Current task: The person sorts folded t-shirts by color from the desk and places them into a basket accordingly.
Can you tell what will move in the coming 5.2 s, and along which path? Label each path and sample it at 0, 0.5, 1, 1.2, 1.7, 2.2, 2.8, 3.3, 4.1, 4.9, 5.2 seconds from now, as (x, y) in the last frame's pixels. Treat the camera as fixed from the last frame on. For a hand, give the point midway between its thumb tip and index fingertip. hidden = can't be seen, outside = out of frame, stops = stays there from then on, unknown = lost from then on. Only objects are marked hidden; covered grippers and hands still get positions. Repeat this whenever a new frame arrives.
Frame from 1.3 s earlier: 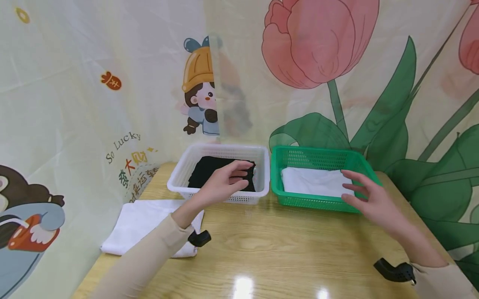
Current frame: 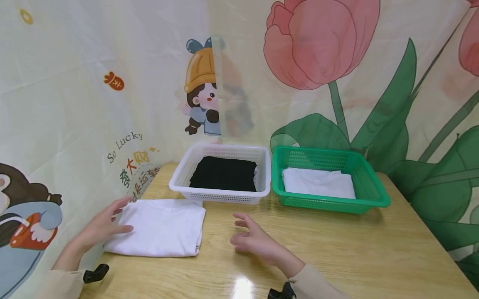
folded white t-shirt: (159, 228) (161, 227) (171, 227) (173, 227) (177, 232) (175, 233) (173, 238) (193, 236) (263, 237) (334, 227) (345, 202)
left hand: (131, 213) (135, 218) (144, 222) (145, 221) (156, 224) (151, 224) (153, 228) (168, 227) (234, 225) (294, 209) (304, 188)
right hand: (230, 228) (213, 226) (211, 224) (210, 224) (209, 223) (202, 224) (196, 231) (216, 228) (288, 229) (364, 214) (379, 193)

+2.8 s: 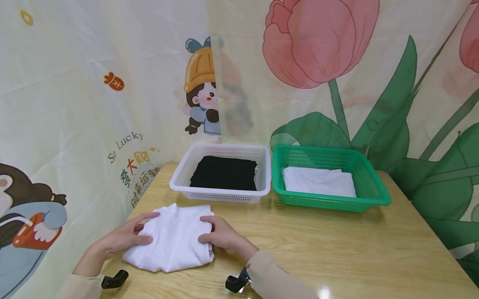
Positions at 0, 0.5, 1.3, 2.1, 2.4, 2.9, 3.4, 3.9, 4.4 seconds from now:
folded white t-shirt: (172, 238) (192, 236) (262, 236) (333, 226) (344, 201) (339, 175) (330, 170) (326, 175) hidden
left hand: (153, 228) (168, 227) (234, 224) (294, 208) (304, 187) (305, 164) (300, 159) (299, 165) unknown
right hand: (196, 230) (216, 227) (288, 228) (364, 213) (379, 191) (369, 167) (357, 163) (350, 167) unknown

